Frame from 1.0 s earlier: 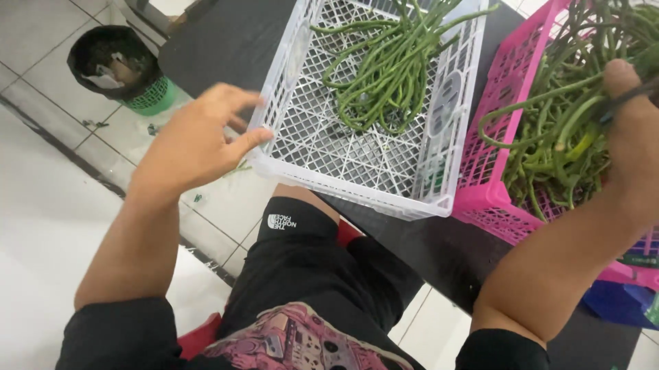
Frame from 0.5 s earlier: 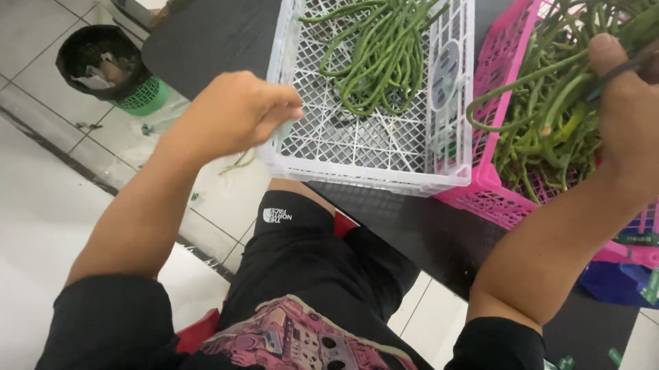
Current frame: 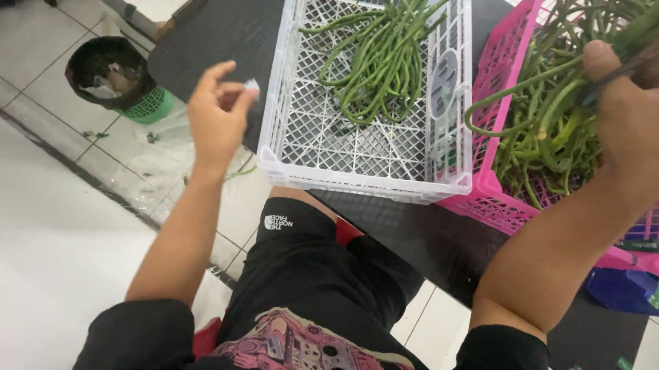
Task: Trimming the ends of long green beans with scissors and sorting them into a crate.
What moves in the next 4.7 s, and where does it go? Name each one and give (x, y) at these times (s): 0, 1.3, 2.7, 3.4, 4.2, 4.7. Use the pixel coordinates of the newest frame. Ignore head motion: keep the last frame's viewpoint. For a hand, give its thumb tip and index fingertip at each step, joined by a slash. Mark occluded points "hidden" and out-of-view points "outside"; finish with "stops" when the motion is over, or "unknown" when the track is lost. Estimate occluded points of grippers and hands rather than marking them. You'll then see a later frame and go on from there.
taped bundle of long green beans: (582, 72) (566, 74) (514, 64) (507, 45) (499, 25) (507, 25)
black-handled scissors: (624, 70) (600, 67) (551, 73) (573, 98) (524, 88) (537, 90)
left hand: (253, 92)/(235, 64) (266, 132)/(282, 119) (542, 33)/(534, 55) unknown
right hand: (592, 50)/(635, 57) (565, 60)/(609, 66) (507, 78)/(528, 74) (523, 130)/(542, 93) (524, 131)/(521, 87) (524, 123)/(537, 91)

